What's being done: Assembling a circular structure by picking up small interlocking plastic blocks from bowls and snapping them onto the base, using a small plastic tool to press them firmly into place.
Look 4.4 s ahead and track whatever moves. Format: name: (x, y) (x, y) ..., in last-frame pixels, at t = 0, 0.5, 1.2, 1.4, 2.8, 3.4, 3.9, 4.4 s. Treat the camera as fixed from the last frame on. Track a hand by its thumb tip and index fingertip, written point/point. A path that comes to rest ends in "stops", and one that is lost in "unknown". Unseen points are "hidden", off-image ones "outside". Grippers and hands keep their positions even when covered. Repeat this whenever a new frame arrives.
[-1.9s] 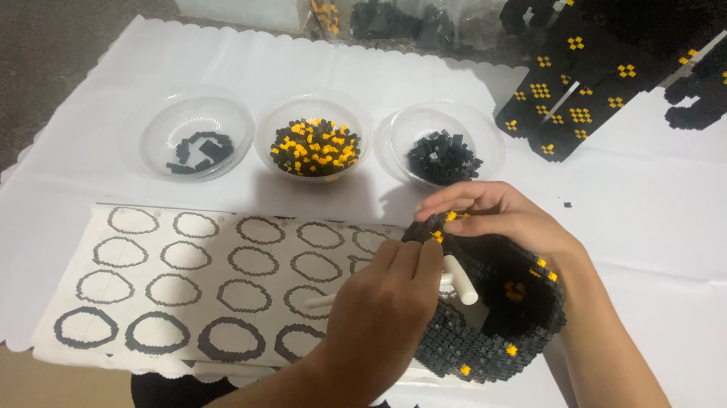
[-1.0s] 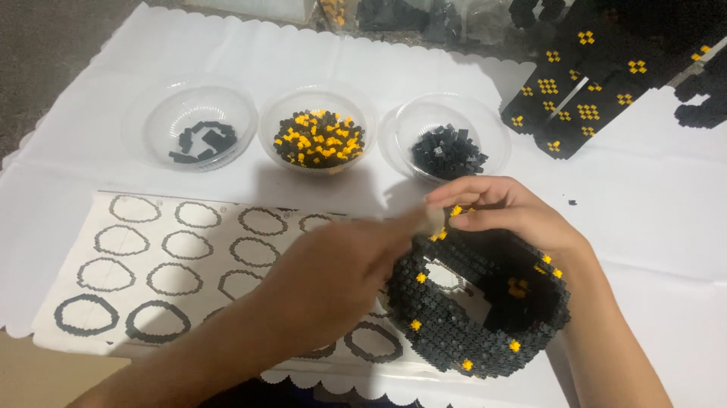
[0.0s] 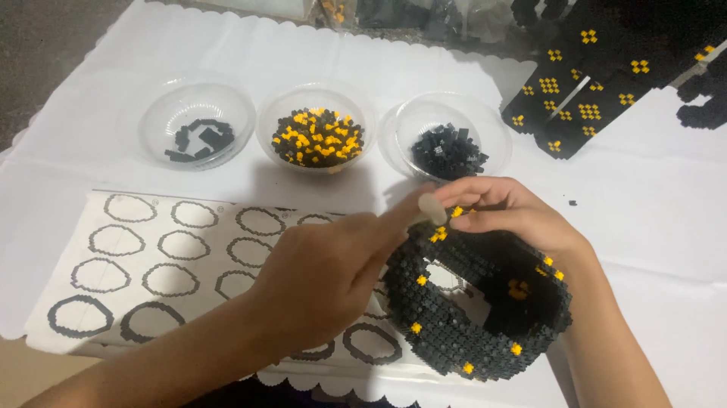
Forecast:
black and yellow block ring: (478, 295) (479, 295) (480, 296) (481, 297) (474, 303) (475, 316) stops
small white plastic hammer: (386, 236) (386, 252) (381, 245) (380, 250) (145, 259) (164, 277) stops
left hand: (392, 244)/(426, 189) (383, 266)/(429, 219) (393, 259)/(423, 213) (388, 265)/(416, 218) (151, 271)/(182, 251) (401, 295)/(392, 277) (401, 295)/(383, 272) (413, 312)/(381, 279)
right hand: (457, 225)/(431, 201) (456, 223)/(427, 205) (458, 224)/(430, 205) (457, 228)/(430, 205) (452, 232)/(425, 205) (445, 250)/(419, 224) (443, 255)/(418, 231) (441, 259)/(420, 236)

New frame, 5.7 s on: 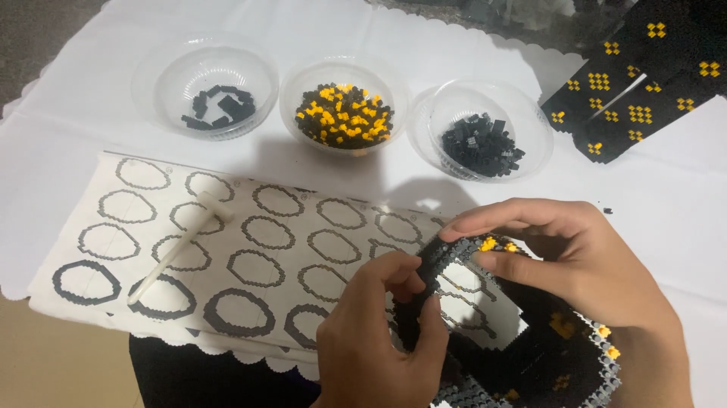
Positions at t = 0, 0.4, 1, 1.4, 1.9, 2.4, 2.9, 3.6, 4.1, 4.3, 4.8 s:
black and yellow block ring: (511, 328) (513, 329) (511, 310) (509, 305) (512, 301) (515, 299) (514, 305) (508, 303) (502, 296) (500, 294) (487, 291)
tiny black block: hidden hidden hidden hidden hidden hidden (486, 118) (388, 93) (292, 59) (289, 52) (303, 62)
left hand: (432, 299)/(413, 263) (429, 302)/(415, 266) (391, 235)/(393, 209) (202, 65)/(217, 61) (425, 99)/(434, 107) (475, 130)/(484, 127) (486, 106)/(488, 110) (374, 99)/(392, 90) (298, 73)/(299, 63) (281, 58)/(300, 49) (295, 69)/(314, 53)
right hand: (479, 263)/(455, 235) (479, 264)/(455, 237) (489, 238)/(464, 210) (486, 228)/(459, 204) (489, 227)/(466, 209) (493, 226)/(464, 204) (494, 227)/(463, 203) (487, 229)/(465, 209) (488, 229)/(460, 213) (487, 228)/(462, 211) (484, 220)/(465, 194)

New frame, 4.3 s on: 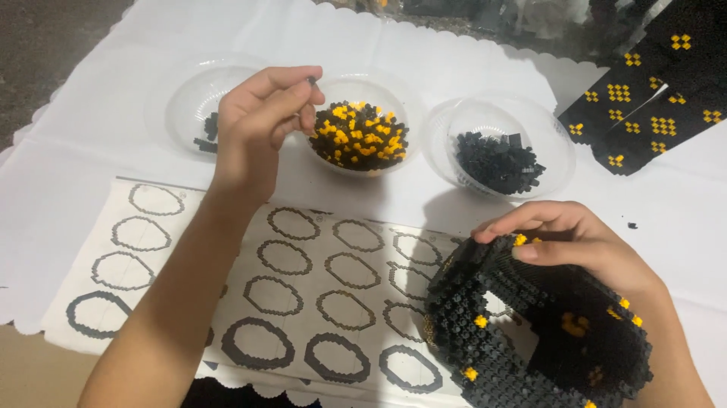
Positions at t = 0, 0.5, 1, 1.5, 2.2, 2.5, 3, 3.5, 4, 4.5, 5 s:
black and yellow block ring: (537, 325) (522, 322) (521, 329) (521, 336) (527, 343) (527, 344) (529, 344) (528, 346) (528, 346) (525, 329) (522, 318)
tiny black block: (312, 80) (328, 91) (431, 264) (449, 296) (452, 296) (452, 296) (454, 296) (453, 296) hidden hidden hidden
left hand: (305, 87)/(322, 76) (321, 100)/(339, 81) (432, 284)/(428, 249) (450, 299)/(436, 293) (452, 297)/(442, 304) (453, 298)/(443, 305) (451, 300)/(445, 308) (450, 301)/(446, 309) (441, 297)/(443, 308) (430, 277)/(442, 288) (240, 251)/(221, 211)
right hand: (519, 254)/(491, 236) (515, 246)/(495, 218) (518, 262)/(509, 244) (520, 271)/(514, 253) (518, 273)/(510, 255) (520, 273)/(510, 256) (519, 274)/(510, 256) (520, 272)/(508, 256) (518, 274)/(507, 256) (520, 250)/(509, 226) (517, 236)/(500, 208)

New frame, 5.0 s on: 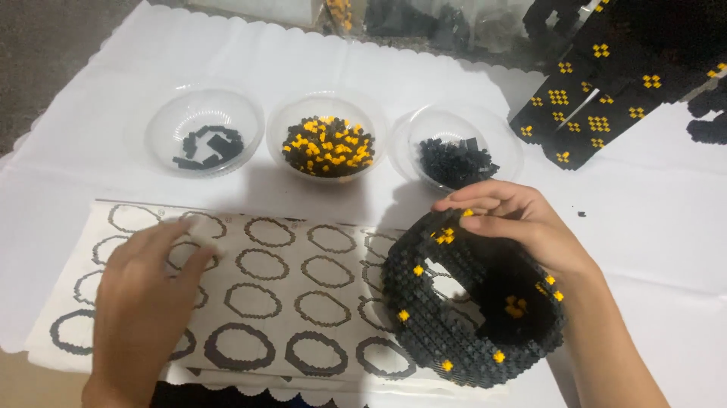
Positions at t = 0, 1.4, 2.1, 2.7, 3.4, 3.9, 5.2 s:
black and yellow block ring: (474, 297) (456, 305) (456, 305) (456, 305) (445, 301) (455, 302) (494, 297)
small white plastic hammer: (195, 254) (360, 301) (363, 282) (242, 197) (190, 255) (169, 278) (169, 278)
left hand: (215, 254)/(196, 219) (377, 304)/(399, 277) (382, 281)/(410, 254) (266, 189)/(313, 183) (203, 263)/(204, 250) (430, 381)/(368, 254) (451, 374)/(406, 253)
right hand: (466, 226)/(449, 201) (427, 329)/(418, 247) (427, 329)/(417, 257) (424, 332)/(413, 256) (437, 325)/(420, 286) (507, 204)/(443, 218) (546, 252)/(498, 235)

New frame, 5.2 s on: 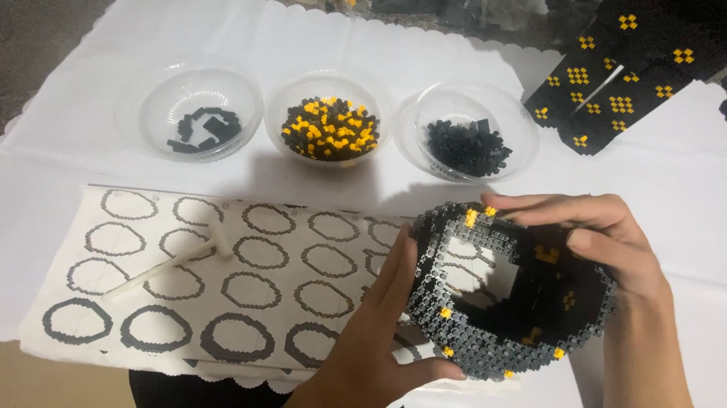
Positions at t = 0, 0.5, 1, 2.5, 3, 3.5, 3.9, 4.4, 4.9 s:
black and yellow block ring: (509, 290) (506, 292) (502, 292) (505, 295) (503, 294) (504, 294) (507, 289) (504, 284) (504, 276)
left hand: (460, 372)/(412, 242) (453, 371)/(415, 251) (451, 371)/(444, 309) (452, 372)/(420, 300) (453, 367)/(438, 314) (454, 368)/(443, 310) (405, 312)/(400, 263) (329, 132)/(358, 141) (340, 111)/(364, 108)
right hand: (569, 240)/(513, 223) (570, 242)/(527, 239) (570, 240)/(518, 235) (569, 243)/(517, 235) (568, 244)/(517, 232) (569, 242)/(518, 233) (562, 237)/(513, 226) (549, 241)/(512, 225) (549, 244)/(510, 226)

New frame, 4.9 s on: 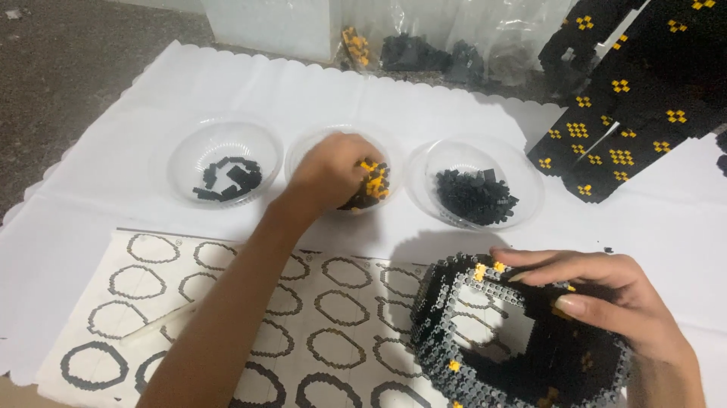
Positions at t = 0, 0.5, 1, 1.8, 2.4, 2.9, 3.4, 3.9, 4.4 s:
tiny yellow block: hidden hidden (367, 135) (396, 200) hidden hidden (458, 272) (458, 261) (459, 283)
left hand: (356, 167)/(377, 163) (363, 187)/(379, 189) (373, 138)/(383, 132) (404, 207)/(405, 202) (450, 274)/(461, 264) (451, 269)/(458, 259) (458, 284)/(464, 273) (460, 271)/(465, 258) (444, 296)/(453, 280)
right hand: (562, 305)/(523, 285) (559, 292)/(520, 275) (561, 296)/(523, 275) (560, 297)/(528, 276) (564, 289)/(521, 247) (564, 279)/(520, 247) (561, 273)/(519, 247) (546, 270)/(505, 237) (538, 296)/(499, 252)

